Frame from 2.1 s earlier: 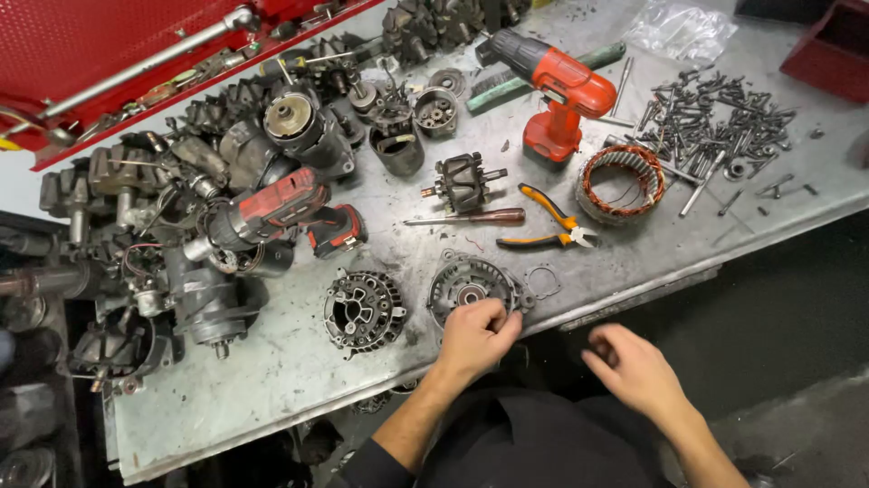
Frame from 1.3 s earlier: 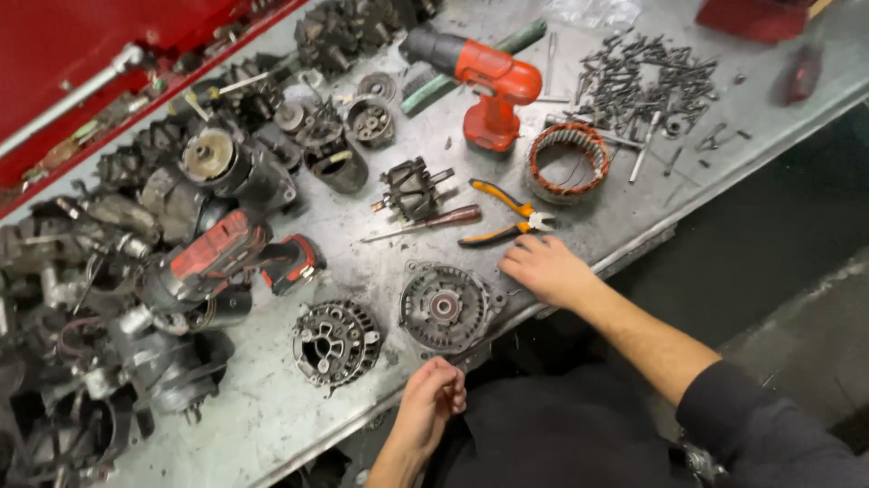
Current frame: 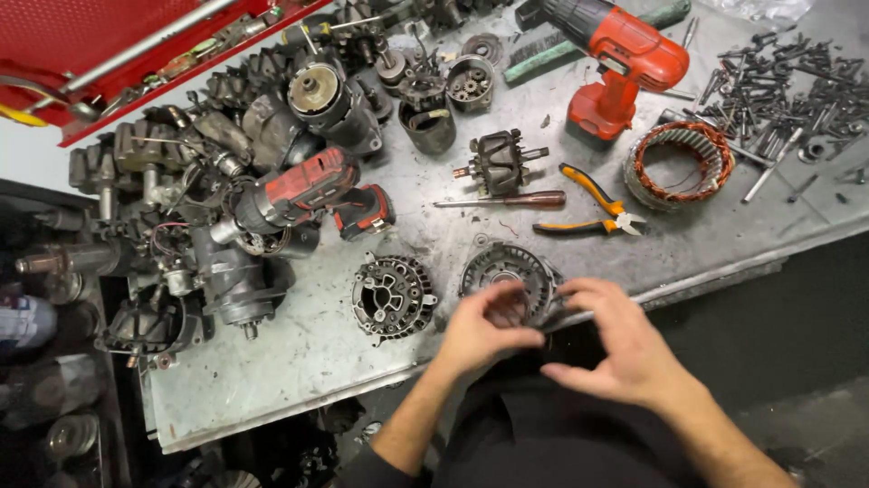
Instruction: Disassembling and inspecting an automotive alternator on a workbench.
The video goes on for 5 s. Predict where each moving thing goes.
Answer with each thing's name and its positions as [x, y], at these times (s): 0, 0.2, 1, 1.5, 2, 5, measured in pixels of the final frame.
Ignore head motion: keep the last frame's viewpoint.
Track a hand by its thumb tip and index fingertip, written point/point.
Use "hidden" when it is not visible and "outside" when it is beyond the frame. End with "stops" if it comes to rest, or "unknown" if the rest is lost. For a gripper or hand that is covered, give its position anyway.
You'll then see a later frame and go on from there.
square bearing retainer plate: [511, 309] [513, 287] [519, 288] [512, 276] [506, 261] hidden
left hand: [532, 333]/[535, 288] [504, 309]/[517, 262] [502, 290]/[529, 280] [523, 298]/[506, 268] [515, 286]/[514, 269] unknown
right hand: [550, 370]/[563, 312] [594, 366]/[611, 312] [637, 373]/[648, 344] [644, 369]/[651, 345] [642, 362]/[648, 344] [821, 162]/[806, 156]

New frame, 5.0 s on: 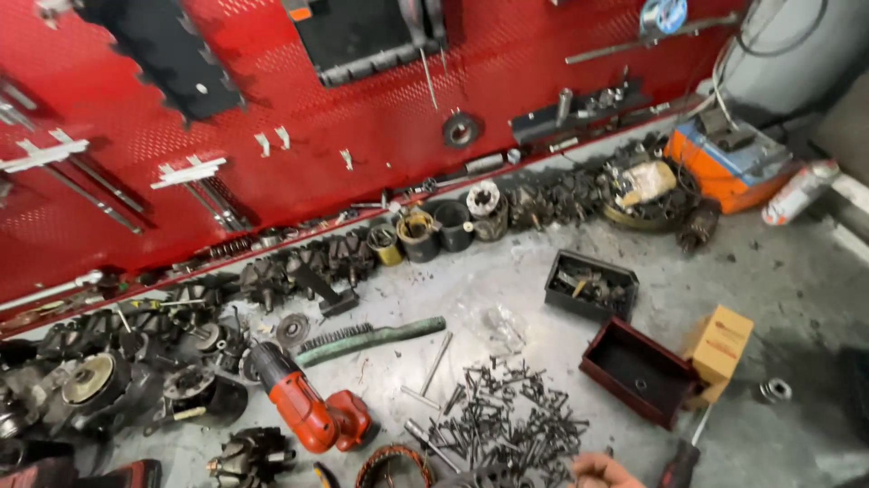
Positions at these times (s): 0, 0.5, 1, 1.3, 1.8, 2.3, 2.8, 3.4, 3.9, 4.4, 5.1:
small dark screw: hidden hidden hidden hidden hidden hidden hidden hidden hidden [576, 408] outside
right hand: [586, 471]/[578, 458] outside outside outside outside outside outside outside [576, 410]/[586, 408] [582, 415]/[589, 410] outside/[532, 482]

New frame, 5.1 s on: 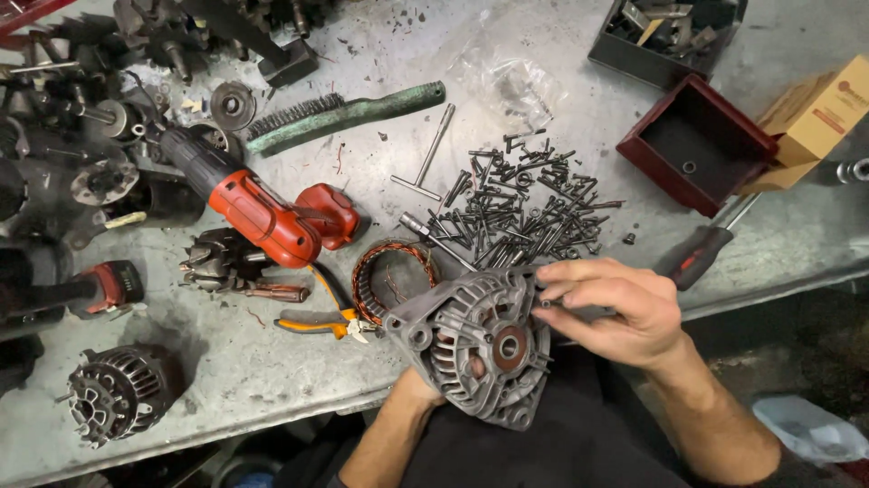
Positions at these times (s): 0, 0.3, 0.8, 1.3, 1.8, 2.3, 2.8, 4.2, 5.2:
silver alternator front housing: [481, 347] [486, 343] [485, 346] [485, 346] [485, 349] [486, 350] [486, 355] [497, 348] [499, 349]
small dark screw: [546, 304] [530, 322] [521, 329] [538, 321] [518, 318] [526, 325] [523, 330] hidden hidden
left hand: [479, 367]/[493, 327] [482, 365]/[495, 326] [483, 366]/[496, 330] [477, 365]/[498, 331] [483, 368]/[494, 337] [485, 371]/[498, 341] [484, 374]/[498, 344] [484, 363]/[504, 328] [486, 365]/[506, 340]
right hand: [544, 310]/[573, 298] [533, 329]/[556, 312] [528, 340]/[545, 317] [541, 331]/[564, 311] [526, 326]/[544, 323] [523, 333]/[541, 338] [525, 341]/[532, 339] [612, 201]/[621, 193] [619, 212]/[622, 198]

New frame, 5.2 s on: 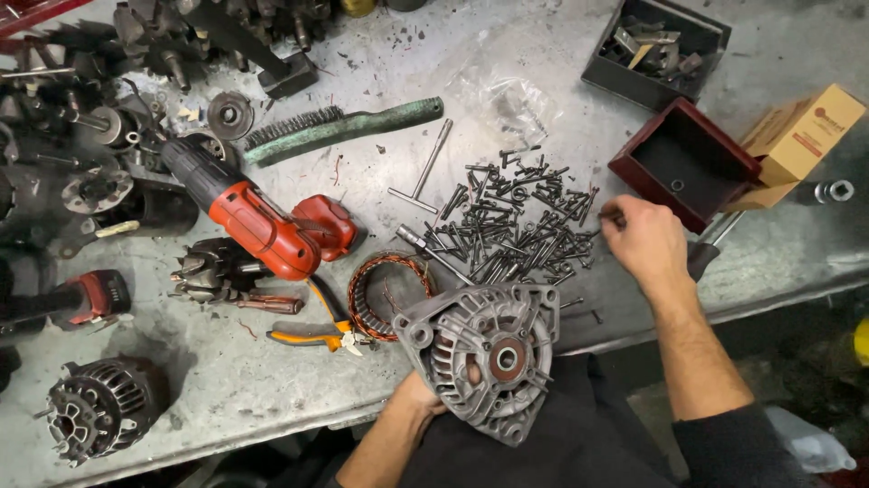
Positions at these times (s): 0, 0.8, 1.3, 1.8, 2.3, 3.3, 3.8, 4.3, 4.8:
small dark screw: [602, 217] [508, 385] [496, 388] [489, 395] [492, 390] hidden hidden hidden hidden
small dark screw: hidden hidden hidden hidden hidden [528, 192] [558, 254] [521, 354] [508, 383]
right hand: [603, 224]/[606, 210] [526, 380]/[516, 369] [511, 394]/[507, 378] [493, 401]/[499, 382] [498, 393]/[496, 366] [527, 203]/[529, 185] [565, 269]/[568, 220] [532, 354]/[534, 339] [516, 394]/[526, 386]

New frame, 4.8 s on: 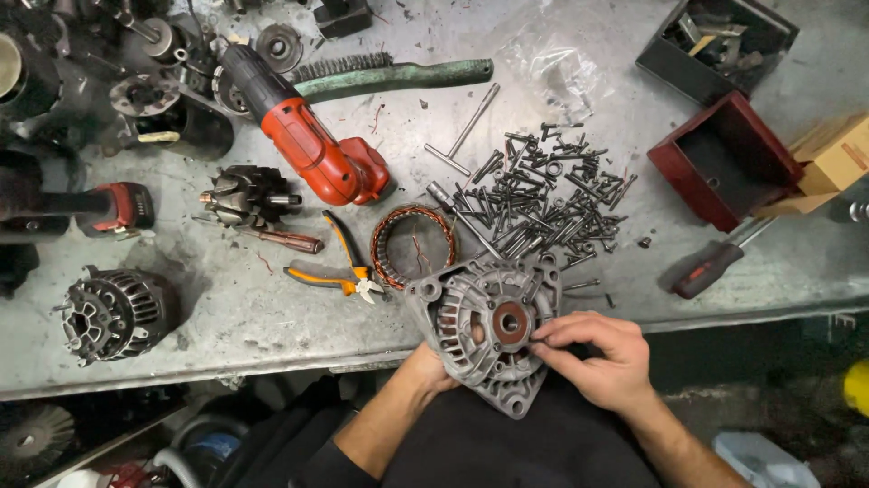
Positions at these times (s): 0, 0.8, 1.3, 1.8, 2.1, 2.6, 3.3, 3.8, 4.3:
silver alternator front housing: [490, 328] [373, 378] [289, 356] [282, 330] [275, 343] [265, 369] [241, 400] [255, 400] [253, 402]
orange cordless drill with black chuck: [311, 150] [311, 150] [311, 150] [275, 113] [206, 159] [471, 483] outside outside outside
small dark screw: [531, 340] [399, 402] [325, 375] [323, 348] [319, 361] [306, 394] [272, 433] [286, 433] [281, 433]
left hand: [480, 333]/[502, 316] [359, 385]/[396, 357] [284, 407]/[319, 376] [276, 390]/[297, 367] [258, 355]/[285, 330] [244, 379]/[289, 351] [224, 409]/[272, 375] [238, 406]/[282, 377] [233, 411]/[282, 381]
right hand: [537, 353]/[550, 344] [404, 411]/[407, 395] [391, 230]/[404, 200] [311, 171]/[303, 122] [271, 204]/[269, 154] outside/[520, 466] outside/[549, 487] outside/[430, 475] outside/[428, 486]

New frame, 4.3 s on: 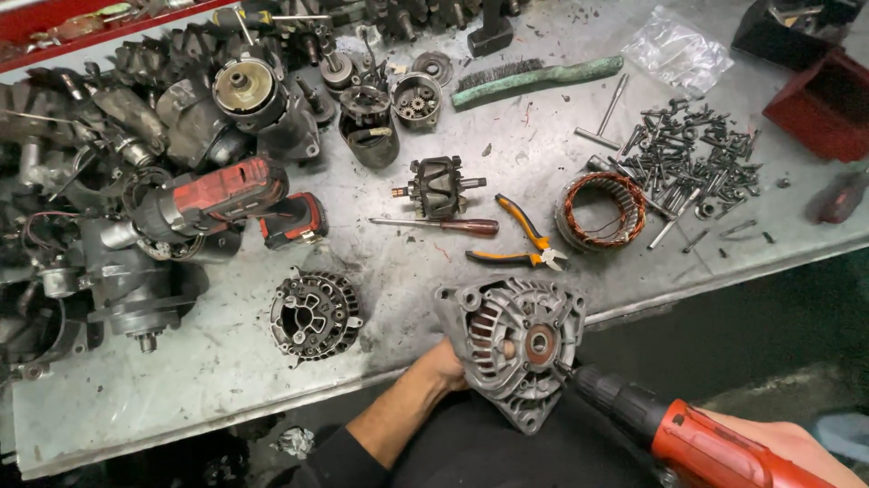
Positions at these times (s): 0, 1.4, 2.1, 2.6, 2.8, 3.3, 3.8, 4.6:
silver alternator front housing: [517, 347] [509, 333] [508, 346] [508, 334] stops
orange cordless drill with black chuck: [710, 451] [668, 411] [659, 412] [692, 403] [686, 405] [673, 402] [681, 416] [669, 408]
left hand: [512, 351]/[532, 328] [508, 346]/[525, 319] [499, 340]/[517, 329] [501, 332]/[517, 319] [501, 331]/[517, 320] [506, 334]/[521, 324] [506, 331]/[522, 323] [509, 342]/[526, 324]
right hand: [704, 458]/[680, 426] [667, 461]/[649, 414] [645, 461]/[637, 427] [679, 457]/[654, 422] [676, 457]/[655, 421] [661, 450]/[644, 427] [669, 459]/[651, 425] [661, 447]/[639, 417]

